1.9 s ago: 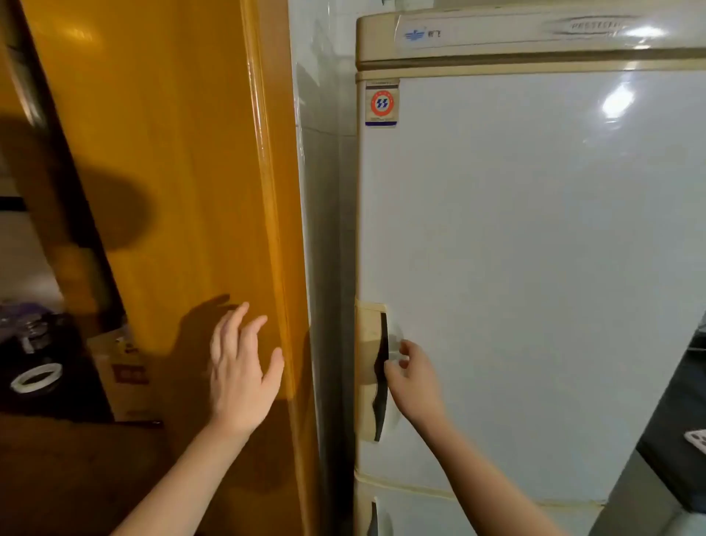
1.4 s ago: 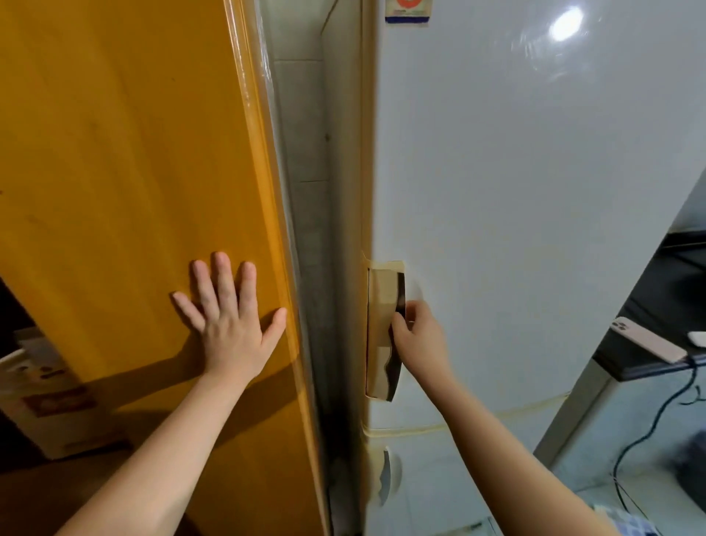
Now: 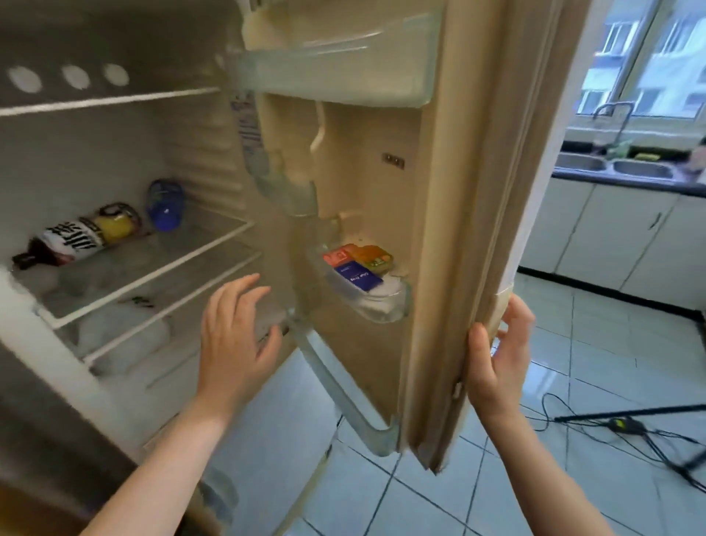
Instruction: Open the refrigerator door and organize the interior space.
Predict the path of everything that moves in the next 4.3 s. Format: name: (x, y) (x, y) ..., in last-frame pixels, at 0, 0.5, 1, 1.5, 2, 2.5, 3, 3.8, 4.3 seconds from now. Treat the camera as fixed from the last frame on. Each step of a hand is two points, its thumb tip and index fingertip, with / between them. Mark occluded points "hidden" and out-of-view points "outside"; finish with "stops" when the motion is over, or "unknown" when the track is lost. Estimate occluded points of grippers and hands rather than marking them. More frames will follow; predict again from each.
white upper refrigerator door: (381, 210) (403, 160) (402, 146) (402, 146) (402, 146) (402, 146) (402, 146) hidden hidden
iced tea bottle with black cap: (83, 235) (83, 235) (83, 235) (83, 235) (83, 235) (83, 235) (83, 235) (84, 232) (90, 206)
left hand: (274, 323)/(264, 292) (380, 233)/(360, 192) (371, 199)/(357, 162) (360, 193)/(355, 155) (356, 190)/(345, 164) (208, 264)/(193, 248) (88, 240)/(59, 249) (63, 229)/(14, 259) (71, 198)/(8, 192)
right hand: (478, 325)/(492, 292) (558, 225)/(538, 221) (486, 201)/(492, 186) (455, 197)/(460, 169) (444, 184)/(451, 159) (325, 214)/(318, 211) (216, 220)/(201, 208) (173, 225)/(148, 216) (152, 203)/(140, 184)

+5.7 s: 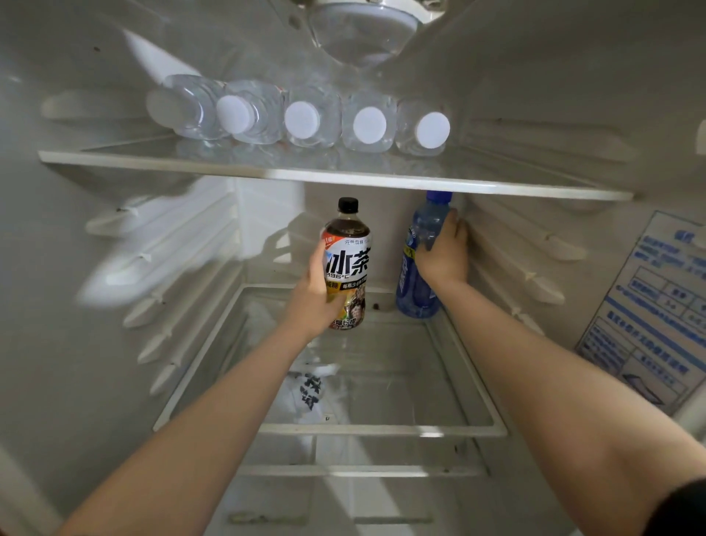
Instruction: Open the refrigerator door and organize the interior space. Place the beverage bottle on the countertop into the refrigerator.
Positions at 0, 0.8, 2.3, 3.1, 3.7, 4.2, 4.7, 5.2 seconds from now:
iced tea bottle with black cap: (345, 265) (345, 265) (338, 250) (371, 313) hidden hidden hidden hidden
blue sports drink bottle: (422, 256) (428, 247) (417, 253) (442, 315) hidden hidden hidden hidden
left hand: (349, 292)/(322, 237) (342, 308)/(331, 287) (337, 290)/(318, 265) outside unknown
right hand: (423, 243)/(454, 210) (402, 284)/(450, 261) (412, 302)/(428, 287) outside unknown

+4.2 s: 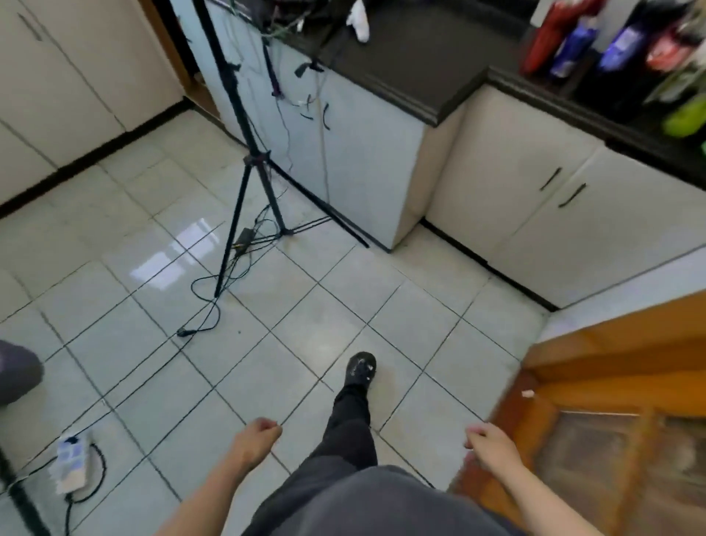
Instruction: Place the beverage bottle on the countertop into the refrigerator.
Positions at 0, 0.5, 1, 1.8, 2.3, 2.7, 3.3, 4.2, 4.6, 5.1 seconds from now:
cola bottle with yellow cap and red label: (667, 53) (667, 53) (667, 53) (667, 53) (674, 55) (672, 38) (566, 99) (206, 344) outside outside
green tea bottle with lime cap: (686, 115) (686, 115) (686, 115) (686, 115) (691, 122) (680, 123) (574, 134) (266, 268) (73, 420) outside
left hand: (278, 432)/(279, 439) (399, 264)/(391, 268) (543, 173)/(542, 179) outside outside outside (590, 35)/(585, 5) (128, 323)/(67, 322) outside unknown
right hand: (468, 438)/(462, 444) (536, 344)/(526, 342) (662, 252)/(657, 247) outside outside outside (645, 35)/(628, 45) (218, 219)/(211, 219) outside outside

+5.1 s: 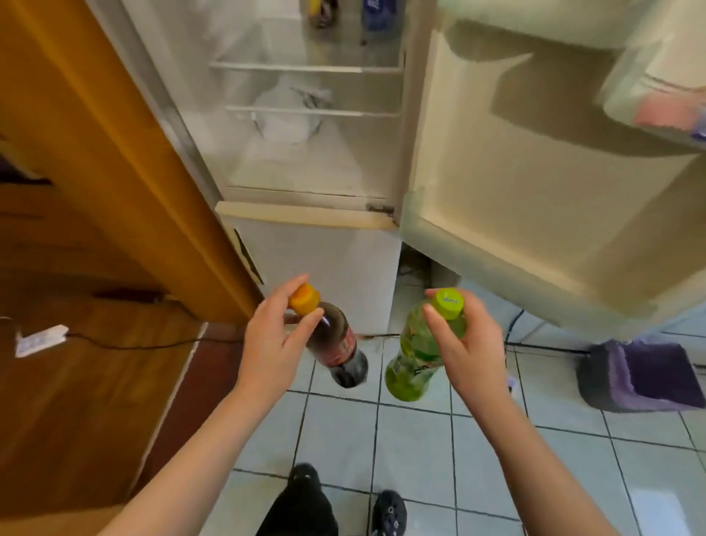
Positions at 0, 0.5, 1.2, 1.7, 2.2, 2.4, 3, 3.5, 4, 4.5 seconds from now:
cola bottle with yellow cap and red label: (331, 340) (271, 220) outside outside outside outside outside outside outside hidden
green tea bottle with lime cap: (420, 347) (328, 201) outside outside outside outside outside outside outside hidden
left hand: (321, 307)/(313, 275) (269, 192)/(266, 163) outside outside outside outside (318, 24)/outside (320, 17)/(314, 2) (309, 31)/(310, 14) (366, 237)/(374, 239)
right hand: (422, 305)/(424, 299) (339, 177)/(339, 173) outside outside outside outside (337, 11)/outside (337, 8)/outside (346, 54)/(353, 45) (379, 294)/(389, 290)

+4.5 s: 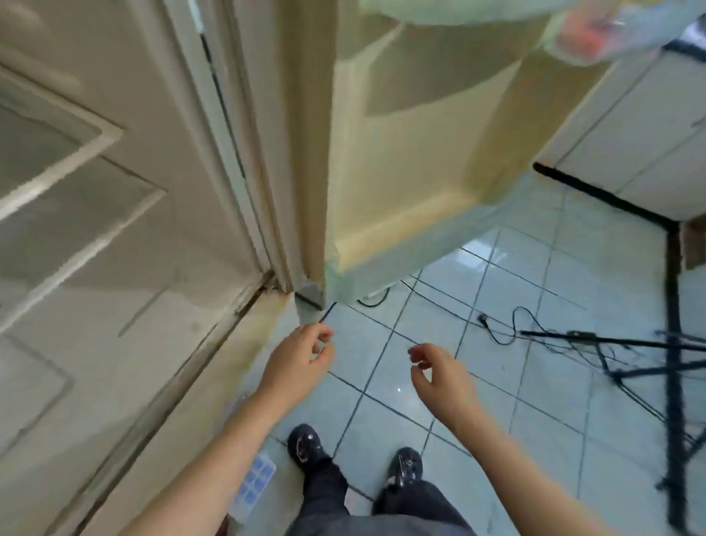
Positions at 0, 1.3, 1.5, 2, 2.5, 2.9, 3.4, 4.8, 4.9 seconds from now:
left hand: (330, 344)/(331, 333) outside outside outside outside unknown
right hand: (414, 366)/(408, 351) outside outside outside outside unknown

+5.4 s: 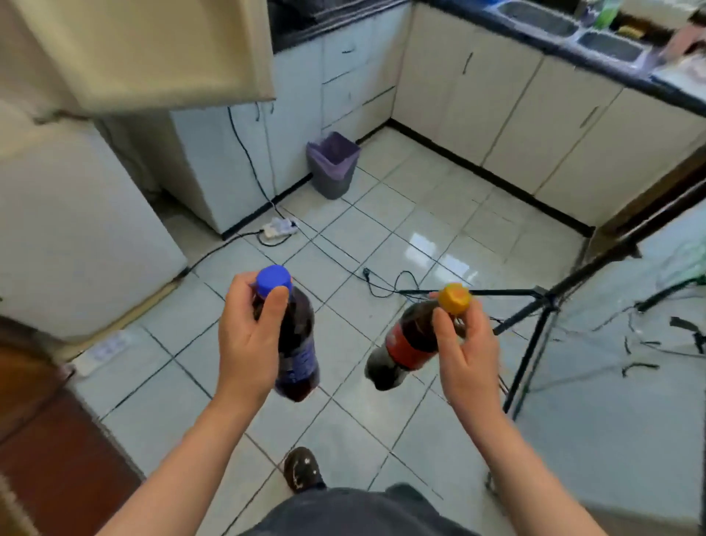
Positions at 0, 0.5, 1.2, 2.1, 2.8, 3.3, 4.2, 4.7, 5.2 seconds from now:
Pepsi bottle with blue cap: (290, 337) (90, 255) outside outside outside outside outside outside hidden
cola bottle with yellow cap and red label: (411, 340) (196, 211) outside outside outside outside outside outside outside
left hand: (277, 287)/(281, 284) (31, 200)/(43, 202) outside outside outside outside outside outside (39, 137)/(47, 137)
right hand: (437, 312)/(428, 305) (185, 166)/(189, 178) outside outside outside outside outside outside (113, 180)/(123, 185)

